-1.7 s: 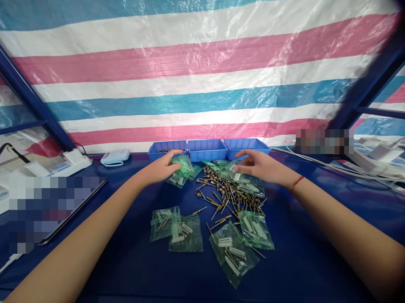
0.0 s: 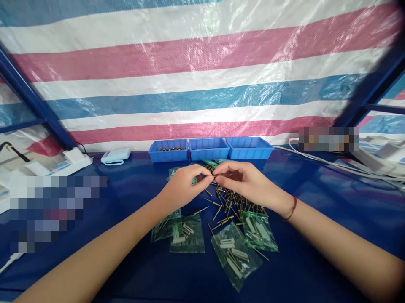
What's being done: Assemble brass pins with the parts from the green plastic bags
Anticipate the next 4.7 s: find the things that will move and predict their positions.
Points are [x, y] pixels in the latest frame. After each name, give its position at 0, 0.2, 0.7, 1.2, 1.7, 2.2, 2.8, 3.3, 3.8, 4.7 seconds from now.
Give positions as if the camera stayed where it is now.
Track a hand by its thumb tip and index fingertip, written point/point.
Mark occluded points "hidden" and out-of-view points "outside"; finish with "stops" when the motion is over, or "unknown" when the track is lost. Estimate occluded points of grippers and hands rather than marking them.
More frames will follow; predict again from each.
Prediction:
brass pin: [213, 177] [214, 174] [204, 165] hidden hidden hidden hidden hidden hidden hidden
brass pin: hidden hidden hidden hidden [214, 185] [215, 187] [211, 182] [213, 176] [178, 142] hidden
left hand: [212, 177]/[212, 184] [212, 178]/[213, 180] [205, 161]/[206, 164] [189, 156]/[189, 143] [203, 182]/[209, 176] [204, 185]/[211, 181] [209, 185]/[211, 186] [210, 181]/[213, 179] [188, 142]/[187, 144] [210, 182]/[214, 179]
right hand: [217, 180]/[213, 177] [219, 178]/[217, 169] [221, 176]/[217, 165] [225, 183]/[215, 187] [222, 187]/[215, 189] [222, 187]/[217, 189] [215, 186]/[211, 185] [218, 178]/[214, 172] [222, 179]/[215, 178] [222, 180]/[214, 182]

